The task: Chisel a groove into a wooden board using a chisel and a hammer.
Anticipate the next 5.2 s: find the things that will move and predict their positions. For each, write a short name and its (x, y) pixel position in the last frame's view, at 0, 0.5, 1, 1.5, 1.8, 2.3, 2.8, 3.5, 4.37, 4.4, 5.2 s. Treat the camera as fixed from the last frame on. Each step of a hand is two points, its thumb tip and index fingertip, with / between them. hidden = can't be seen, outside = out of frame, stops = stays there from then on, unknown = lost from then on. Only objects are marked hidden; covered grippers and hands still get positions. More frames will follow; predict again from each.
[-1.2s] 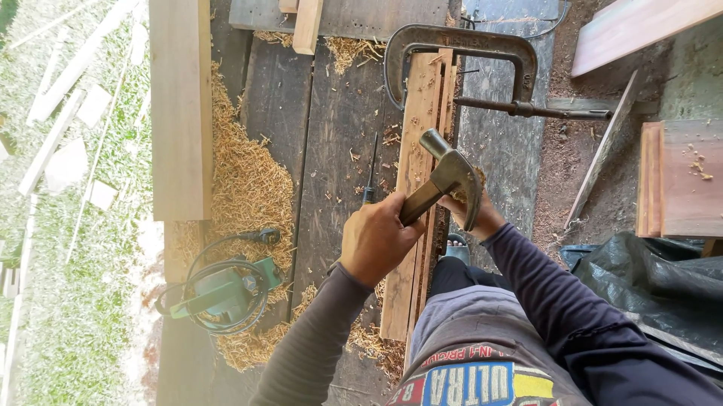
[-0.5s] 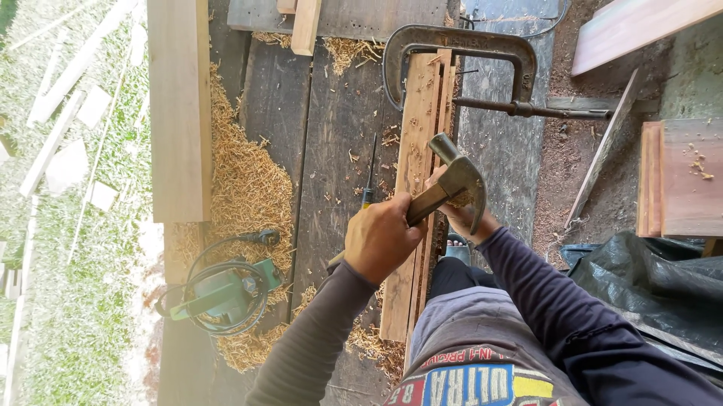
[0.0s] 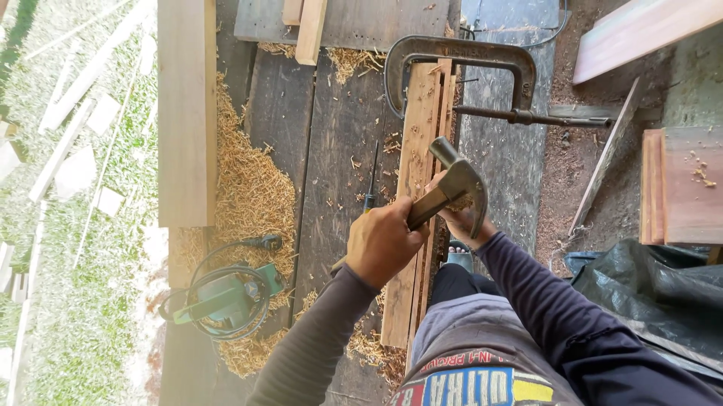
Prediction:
claw hammer: (435, 200) (432, 203) (426, 195) (424, 191) (425, 189) (424, 196) (422, 199) (427, 222) (391, 250) (386, 254) (365, 301)
wooden-handled chisel: (461, 203) hidden hidden hidden hidden (468, 179) hidden hidden (470, 210) (470, 210) (473, 225)
left hand: (424, 224)/(411, 216) (422, 226)/(406, 221) (415, 224)/(405, 219) (412, 217)/(399, 211) (415, 212)/(404, 208) (417, 224)/(404, 219) (413, 225)/(403, 221) (420, 250)/(410, 246) (393, 277)/(384, 278) (390, 280)/(381, 282) (372, 321)/(362, 324)
right hand: (431, 205)/(434, 189) (427, 202)/(428, 193) (424, 200)/(427, 200) (424, 192)/(430, 187) (426, 186)/(434, 179) (438, 196)/(441, 205) (418, 198)/(429, 211) (432, 211)/(439, 196) (454, 220)/(454, 212) (455, 221)/(454, 213) (455, 234)/(455, 228)

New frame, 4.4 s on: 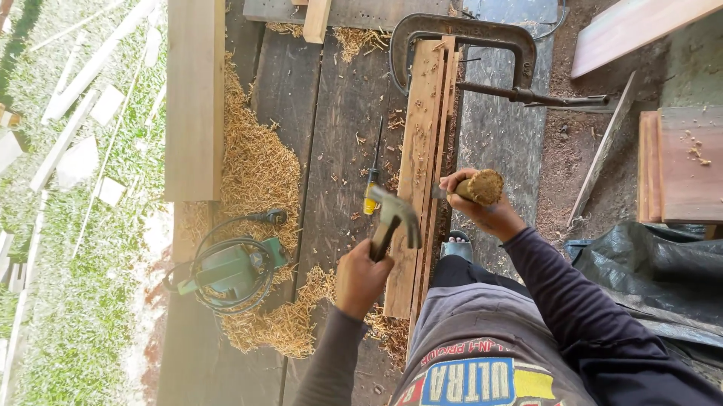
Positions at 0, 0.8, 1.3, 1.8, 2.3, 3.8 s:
claw hammer: (385, 230) (363, 284) (361, 291) (361, 290) (363, 290) (424, 209)
wooden-handled chisel: (468, 188) (471, 202) (475, 206) (480, 203) (483, 202) hidden
left hand: (389, 255)/(380, 258) (370, 304)/(360, 308) (366, 309)/(358, 310) (366, 310)/(357, 309) (366, 310)/(357, 311) (413, 229)/(397, 227)
right hand: (453, 199)/(452, 191) (453, 212)/(453, 205) (456, 217)/(456, 207) (465, 214)/(466, 207) (466, 211)/(470, 205) (425, 207)/(428, 192)

